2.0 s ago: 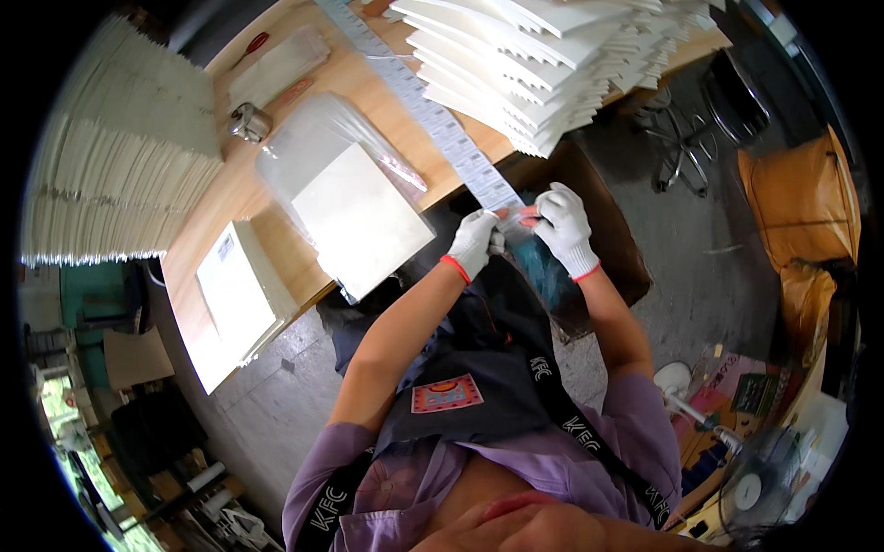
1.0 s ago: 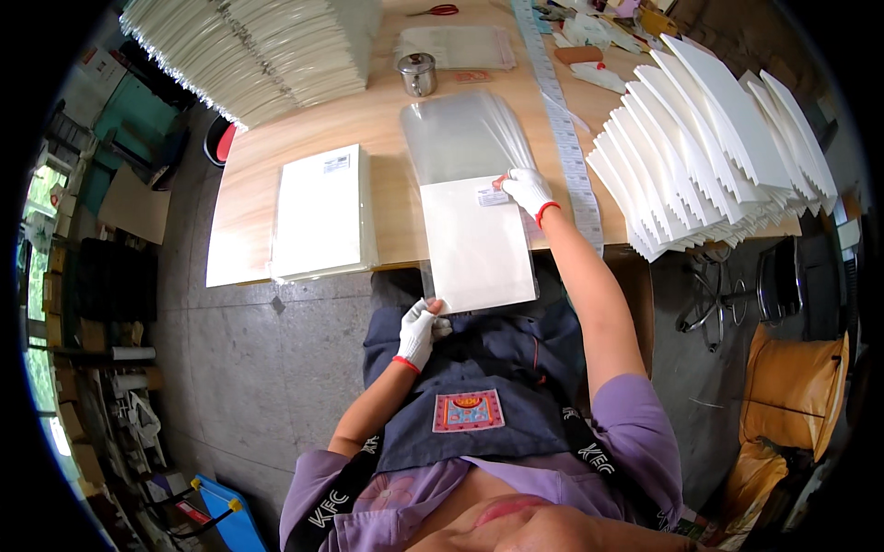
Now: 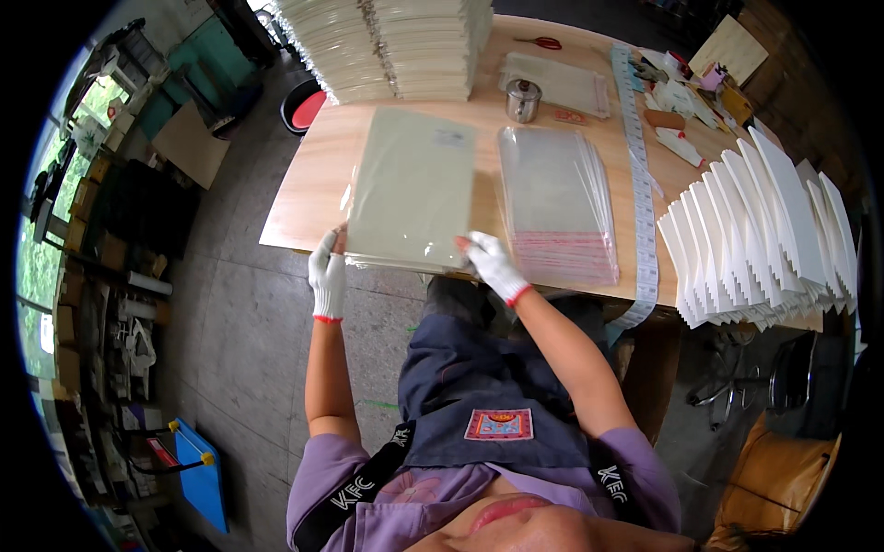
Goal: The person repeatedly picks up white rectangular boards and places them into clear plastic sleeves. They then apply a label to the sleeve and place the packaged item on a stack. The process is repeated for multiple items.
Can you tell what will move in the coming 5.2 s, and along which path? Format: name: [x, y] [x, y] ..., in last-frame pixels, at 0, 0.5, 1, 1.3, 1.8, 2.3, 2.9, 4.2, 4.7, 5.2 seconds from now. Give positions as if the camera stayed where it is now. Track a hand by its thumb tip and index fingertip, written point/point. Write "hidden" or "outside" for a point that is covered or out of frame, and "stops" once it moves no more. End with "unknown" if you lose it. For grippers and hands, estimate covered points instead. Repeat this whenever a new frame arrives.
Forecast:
white board in clear sleeve: [412, 186] [401, 208] stops
white rectangular board: [786, 196] [786, 196] [786, 196] [786, 204] [784, 188] [682, 233] [588, 309] [557, 245] [553, 235] [553, 236]
clear plastic sleeve: hidden hidden hidden hidden [553, 202] [540, 194] [550, 196] [557, 251] [554, 242] [554, 243]
small printed label: [449, 137] [427, 166] stops
left hand: [346, 244]/[349, 229] [350, 254]/[345, 239] [325, 286]/[313, 268] [475, 320]/[485, 311] [542, 280]/[546, 254] [519, 260]/[521, 246] [514, 246]/[524, 241] [530, 330]/[538, 327] [505, 304]/[508, 307] [499, 303]/[503, 309]
right hand: [459, 241]/[460, 253] [435, 245]/[446, 247] [550, 265]/[539, 272] [799, 285]/[786, 287] [832, 262]/[821, 248] [748, 302]/[743, 280] [635, 350]/[631, 327] [571, 318]/[561, 306] [544, 293]/[539, 275] [510, 312]/[517, 309]

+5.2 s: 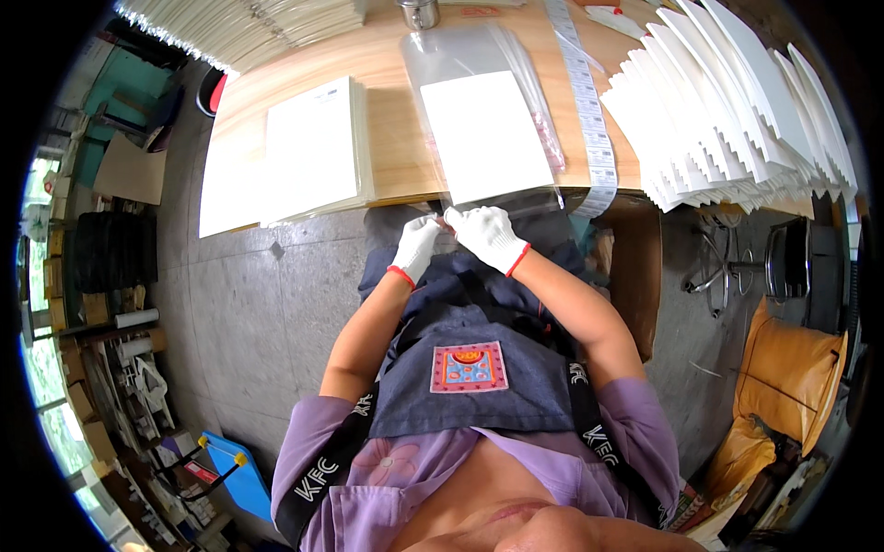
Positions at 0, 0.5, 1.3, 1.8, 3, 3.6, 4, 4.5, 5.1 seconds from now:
white rectangular board: [486, 135] [482, 143] [476, 149] [482, 149] [472, 175] [469, 194] [454, 180] [309, 149] [313, 149]
clear plastic sleeve: [486, 142] [481, 149] [474, 150] [479, 149] [469, 176] [467, 194] [451, 180] [308, 151] [311, 151]
long strip of labels: [588, 103] [588, 103] [588, 103] [593, 114] [575, 78] stops
small printed label: hidden hidden hidden [582, 221] [509, 163] [485, 140] [477, 128] [326, 95] [329, 95]
thin adhesive backing strip: [497, 214] [638, 283] hidden hidden hidden hidden hidden hidden hidden
left hand: [443, 219]/[449, 224] [424, 226]/[422, 219] [420, 204]/[412, 197] [508, 193]/[517, 169] [426, 238]/[429, 242] [423, 258]/[428, 257] [405, 241]/[404, 219] [269, 215]/[257, 198] [468, 228]/[465, 194]
right hand: [454, 226]/[461, 221] [617, 275]/[620, 276] [557, 184]/[565, 183] [590, 223]/[597, 208] [526, 157]/[524, 159] [514, 139]/[527, 135] [508, 227]/[507, 232] [364, 171]/[377, 186] [794, 163]/[775, 145]

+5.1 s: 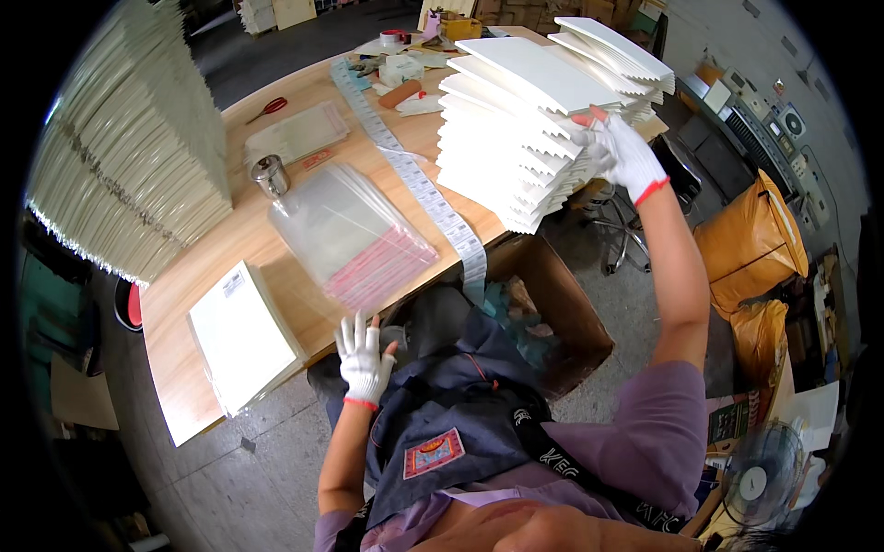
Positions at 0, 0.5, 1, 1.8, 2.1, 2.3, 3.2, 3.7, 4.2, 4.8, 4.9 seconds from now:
white rectangular board: [539, 72] [523, 65] [462, 164] [419, 288] [408, 298] [406, 293] [377, 259] [378, 261] [374, 269] [371, 283] [372, 284]
clear plastic sleeve: [345, 237] [345, 237] [338, 245] [335, 238] [339, 245] [342, 246] [378, 265] [380, 267] [376, 275] [371, 285] [371, 285]
left hand: [389, 346]/[372, 321] [367, 311]/[355, 292] [354, 308]/[345, 295] [338, 315]/[342, 300] [362, 313]/[343, 308] [378, 309]/[380, 302] [377, 344]/[384, 344] [372, 346]/[381, 349] [365, 354]/[367, 336] [358, 343]/[352, 341] [355, 344]/[347, 343]
right hand: [596, 114]/[575, 115] [606, 80]/[591, 84] [554, 157]/[540, 149] [474, 296]/[464, 285] [465, 306]/[456, 298] [461, 307]/[451, 301] [398, 303]/[396, 291] [396, 333]/[396, 330] [513, 310]/[516, 304] [431, 289]/[440, 292] [442, 281]/[448, 285]

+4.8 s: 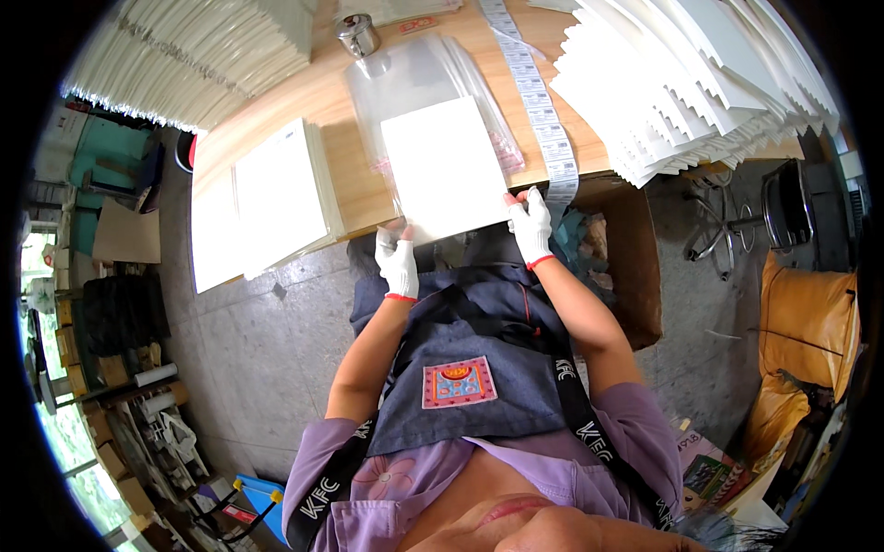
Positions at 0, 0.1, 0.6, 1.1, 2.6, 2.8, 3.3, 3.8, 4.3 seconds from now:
white rectangular board: [443, 170] [444, 170] [445, 170] [445, 170] [363, 197] [268, 189] [271, 197] stops
white rectangular board: [702, 40] [702, 40] [702, 40] [702, 40] [702, 40] [702, 40] [702, 40] [713, 18] [711, 1]
clear plastic sleeve: [442, 171] [443, 172] [442, 171] [442, 171] [361, 198] [268, 190] [271, 198] stops
long strip of labels: [537, 103] [537, 103] [535, 112] [528, 116] [504, 79] stops
small printed label: hidden hidden [554, 219] hidden [381, 135] [279, 125] [279, 144] stops
left hand: [408, 229]/[403, 224] [404, 228]/[398, 224] [489, 245]/[496, 240] [535, 227]/[536, 233] [329, 280]/[330, 268] [242, 269]/[242, 254] [275, 298]/[271, 290] [357, 285]/[354, 268] [418, 193]/[416, 168]
right hand: [508, 197]/[516, 204] [523, 193]/[527, 200] [570, 219]/[571, 209] [573, 247]/[582, 241] [433, 220]/[434, 222] [332, 195]/[348, 198] [443, 158]/[437, 158] [752, 81]/[724, 77] [769, 57]/[764, 57]

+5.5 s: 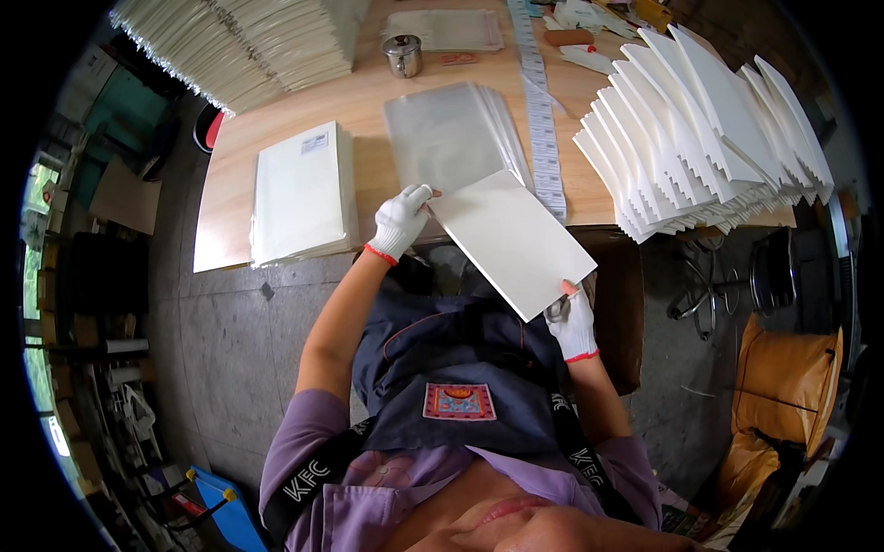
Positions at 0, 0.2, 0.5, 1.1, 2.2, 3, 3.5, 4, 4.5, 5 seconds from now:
white rectangular board: [512, 243] [510, 240] [506, 238] [484, 191] [469, 187] [465, 195] [462, 194] [455, 203] stops
clear plastic sleeve: [446, 149] [447, 153] [459, 167] [480, 192] [468, 193] [464, 201] [465, 198] [455, 204] stops
long strip of labels: [541, 131] [541, 131] [541, 131] [541, 131] [541, 131] [541, 131] [541, 131] [541, 131] [551, 172] [551, 166]
small printed label: hidden hidden hidden hidden hidden hidden hidden hidden [548, 285] [525, 245]
thin adhesive backing strip: hidden hidden hidden hidden [479, 259] [619, 304] hidden hidden hidden hidden
left hand: [420, 206]/[432, 199] [432, 220]/[440, 201] [461, 228]/[462, 217] [459, 272]/[467, 271] [429, 267]/[436, 270] [407, 273]/[408, 270] [426, 276]/[425, 272] [405, 259]/[404, 254] [528, 269]/[531, 271] [520, 279]/[526, 280]
right hand: [566, 278]/[561, 267] [559, 283]/[551, 276] [554, 284]/[544, 276] [484, 275]/[476, 259] [453, 273]/[456, 260] [612, 334]/[616, 338] [514, 258]/[515, 254] [541, 235]/[540, 237] [561, 291]/[565, 265] [539, 248]/[542, 245]

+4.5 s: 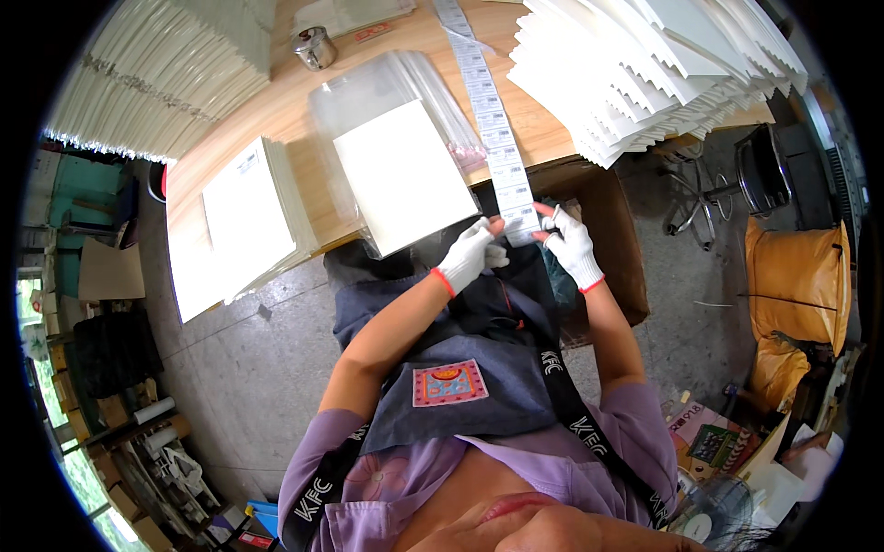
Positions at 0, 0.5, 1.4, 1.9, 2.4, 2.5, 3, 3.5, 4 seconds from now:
white rectangular board: [405, 177] [405, 177] [412, 221] [353, 204] [247, 213] stops
white rectangular board: [652, 23] [652, 23] [652, 23] [652, 23] [652, 23] [652, 23] outside outside [473, 190]
clear plastic sleeve: [403, 178] [403, 178] [409, 222] [350, 205] [246, 214] stops
clear plastic sleeve: hidden hidden hidden hidden [374, 138] [374, 138] [374, 138] [374, 138] [358, 123]
long strip of labels: [490, 117] [491, 111] [478, 76] stops
small printed label: [522, 235] [484, 200] [422, 162] [356, 142] [242, 158] stops
left hand: [496, 223]/[502, 224] [493, 235]/[499, 234] [386, 287]/[394, 285] [318, 283]/[321, 265] [226, 296]/[220, 286] [238, 303]/[233, 296] [350, 284]/[350, 273] [390, 213]/[379, 184] [375, 183]/[377, 176]
right hand: [537, 238]/[535, 210] [499, 200]/[501, 196] [433, 147]/[441, 130] [428, 240]/[426, 243] [315, 208]/[315, 215] [366, 200]/[362, 204] [718, 54]/[690, 51] [736, 37]/[729, 37] [587, 190]/[570, 165]

